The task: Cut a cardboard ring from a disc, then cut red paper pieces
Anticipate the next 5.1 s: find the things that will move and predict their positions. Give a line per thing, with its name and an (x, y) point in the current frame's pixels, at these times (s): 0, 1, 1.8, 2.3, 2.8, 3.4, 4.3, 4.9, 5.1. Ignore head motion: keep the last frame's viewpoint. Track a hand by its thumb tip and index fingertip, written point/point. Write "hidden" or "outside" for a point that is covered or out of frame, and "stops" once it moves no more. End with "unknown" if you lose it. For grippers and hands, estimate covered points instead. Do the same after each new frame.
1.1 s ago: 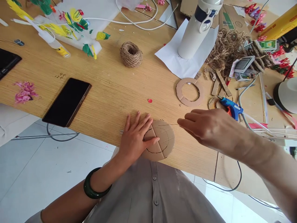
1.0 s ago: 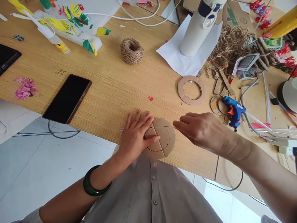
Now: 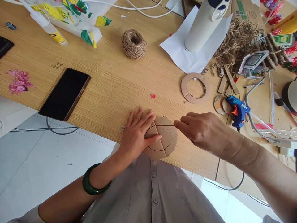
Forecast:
round cardboard disc: (161, 138) (161, 138) (171, 132) (171, 132) (175, 135) (189, 117) (186, 118) (171, 131) (170, 131)
craft knife blade with white-wrapped end: (170, 125) hidden (204, 105) (207, 108) stops
left hand: (160, 135)/(157, 115) (161, 135)/(160, 115) (166, 115)/(172, 108) (154, 118)/(165, 109) (153, 122)/(153, 106) (162, 114)/(170, 114) (161, 119)/(172, 115) (168, 117)/(170, 110) (164, 116)/(169, 110)

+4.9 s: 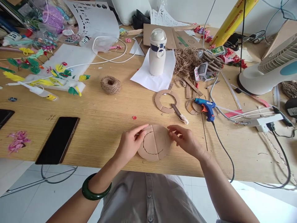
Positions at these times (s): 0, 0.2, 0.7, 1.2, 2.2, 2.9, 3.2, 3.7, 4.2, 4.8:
craft knife blade with white-wrapped end: (180, 114) (180, 114) (180, 114) (182, 109) (164, 126) (168, 128) (161, 135) (157, 137) (153, 136) (157, 134)
left hand: (147, 132)/(148, 125) (144, 131)/(148, 125) (137, 134)/(139, 129) (135, 136)/(139, 129) (151, 144)/(151, 129) (152, 142)/(150, 129) (152, 143)/(144, 124) (153, 142)/(142, 122) (153, 142)/(141, 120) (153, 142)/(141, 120)
right hand: (171, 132)/(167, 130) (177, 127)/(174, 125) (186, 117)/(186, 119) (183, 116)/(183, 116) (169, 129)/(168, 133) (175, 133)/(172, 130) (172, 136)/(167, 137) (168, 137)/(163, 137) (160, 134)/(164, 139) (166, 132)/(167, 138)

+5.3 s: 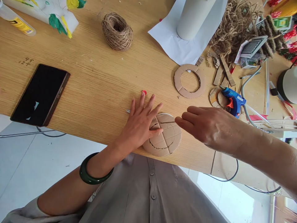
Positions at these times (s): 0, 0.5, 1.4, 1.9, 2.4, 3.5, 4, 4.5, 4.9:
craft knife blade with white-wrapped end: (170, 122) (168, 121) (172, 122) (168, 125) (175, 121) (182, 112) (179, 120) (171, 118) (178, 116)
left hand: (160, 127)/(162, 104) (160, 128)/(164, 112) (161, 128)/(164, 111) (162, 128)/(164, 111) (161, 128)/(162, 110) (154, 129)/(158, 115) (165, 122)/(166, 112) stops
right hand: (185, 122)/(184, 128) (183, 120)/(183, 126) (188, 122)/(182, 124) (180, 127)/(178, 130) (193, 120)/(185, 123) (190, 119)/(185, 116) (192, 122)/(186, 121) (185, 116)/(181, 122) (193, 116)/(188, 119)

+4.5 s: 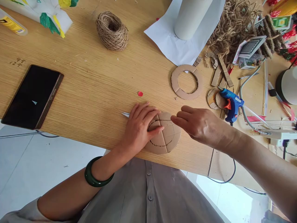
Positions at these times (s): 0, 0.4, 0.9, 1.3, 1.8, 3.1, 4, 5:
craft knife blade with white-wrapped end: (167, 120) (174, 118) (174, 119) (175, 118) (173, 118) (177, 120) (175, 123) (172, 123)
right hand: (181, 119)/(177, 124) (189, 119)/(184, 121) (189, 119)/(184, 121) (190, 118)/(184, 120) (187, 118)/(183, 122) (190, 123)/(188, 128) (192, 127)/(187, 133) (189, 126)/(184, 133)

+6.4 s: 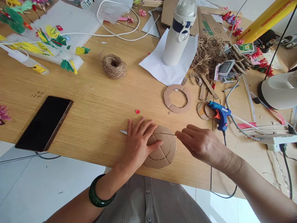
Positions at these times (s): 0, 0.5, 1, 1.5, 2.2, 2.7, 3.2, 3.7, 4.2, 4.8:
craft knife blade with white-wrapped end: (170, 134) (171, 135) (171, 135) (170, 134) (170, 135) (164, 133) (179, 130) (173, 136) (169, 134) (163, 136)
right hand: (184, 136)/(181, 140) (185, 136)/(182, 141) (184, 137)/(181, 140) (183, 137)/(180, 139) (182, 137)/(181, 142) (179, 133)/(176, 140) (191, 134)/(189, 140) (185, 138)/(182, 143) (178, 133)/(179, 139) (174, 135)/(175, 140)

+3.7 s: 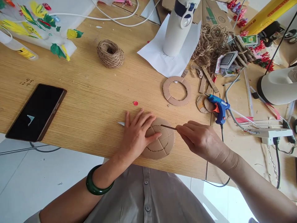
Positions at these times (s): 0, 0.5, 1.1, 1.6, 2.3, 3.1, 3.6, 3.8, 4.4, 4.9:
craft knife blade with white-wrapped end: (171, 128) (168, 126) (161, 128) (177, 125) (166, 129) (161, 129) (181, 126) (179, 125) (171, 121) (167, 128)
left hand: (160, 132)/(157, 117) (160, 132)/(158, 118) (159, 136)/(155, 117) (158, 136)/(155, 122) (158, 136)/(155, 121) (157, 136)/(156, 122) (158, 136)/(155, 120) (161, 139)/(158, 120) (156, 136)/(153, 118) (156, 135)/(151, 119)
right hand: (183, 130)/(180, 135) (177, 125)/(177, 131) (172, 127)/(173, 132) (188, 128)/(187, 133) (179, 130)/(176, 134) (173, 131)/(172, 135) (191, 129)/(188, 131) (187, 130)/(183, 132) (176, 126)/(172, 132) (176, 131)/(173, 133)

